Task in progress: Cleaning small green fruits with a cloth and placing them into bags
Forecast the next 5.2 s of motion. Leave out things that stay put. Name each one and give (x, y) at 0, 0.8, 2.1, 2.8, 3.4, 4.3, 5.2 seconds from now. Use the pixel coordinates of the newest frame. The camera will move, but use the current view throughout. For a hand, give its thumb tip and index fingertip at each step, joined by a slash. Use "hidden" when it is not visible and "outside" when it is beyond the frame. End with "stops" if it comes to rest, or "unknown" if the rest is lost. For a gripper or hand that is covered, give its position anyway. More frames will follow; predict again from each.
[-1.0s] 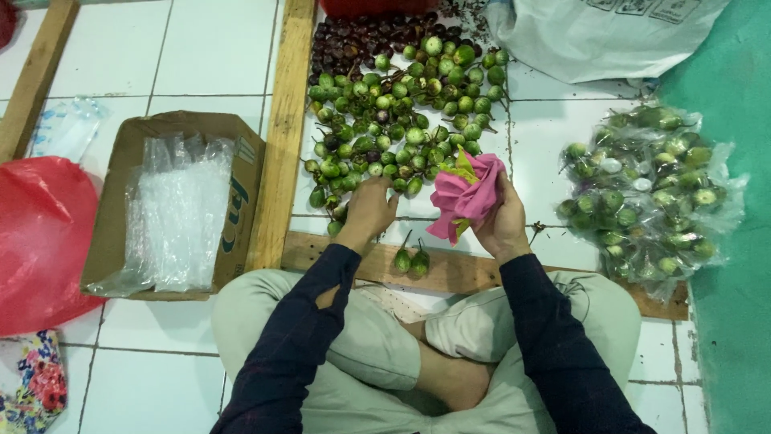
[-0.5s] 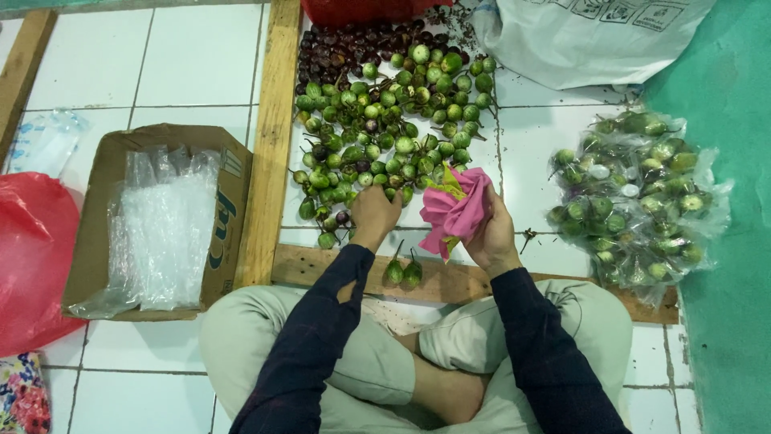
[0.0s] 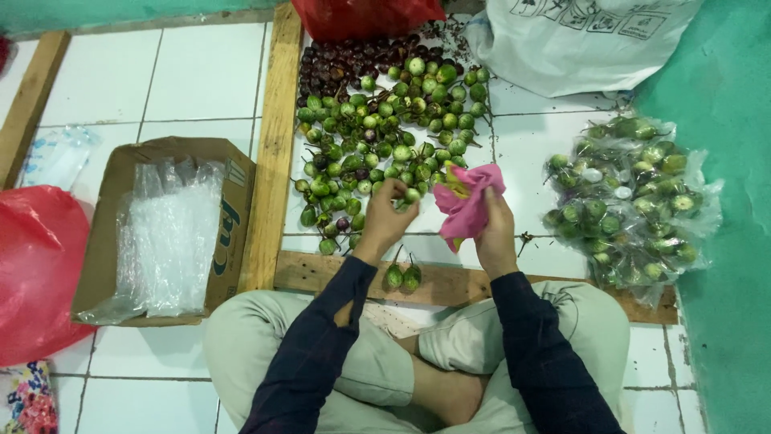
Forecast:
pink and yellow cloth: (467, 203) (461, 217) (471, 216) (465, 223) (460, 221) (475, 217) (471, 213)
small round green fruit: (412, 195) (446, 191) (454, 215) hidden hidden (454, 211) hidden
left hand: (419, 206)/(408, 194) (440, 219)/(454, 200) (453, 224)/(450, 203) (456, 225)/(453, 204) (448, 224)/(449, 202) (447, 214)/(448, 198) (445, 218)/(444, 203)
right hand: (487, 186)/(473, 178) (448, 208)/(448, 203) (456, 207)/(459, 209) (461, 199)/(456, 214) (451, 203)/(446, 202) (472, 193)/(461, 194) (461, 190)/(466, 184)

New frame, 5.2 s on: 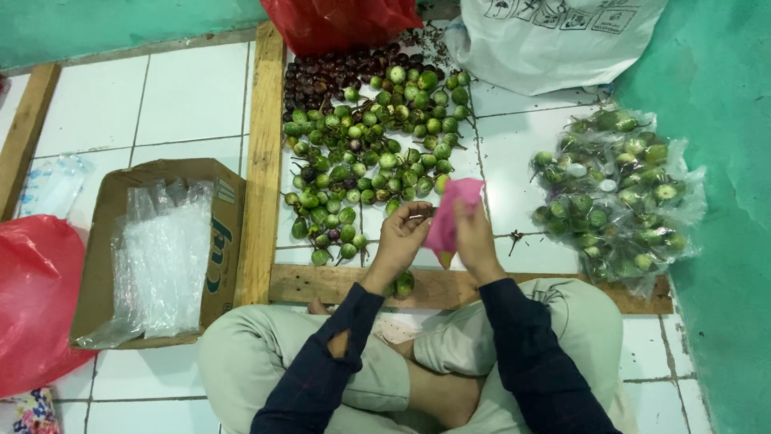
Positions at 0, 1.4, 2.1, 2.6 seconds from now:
right hand: (441, 192)/(449, 186) (444, 203)/(439, 210) (455, 200)/(450, 204) (439, 210)/(437, 207)

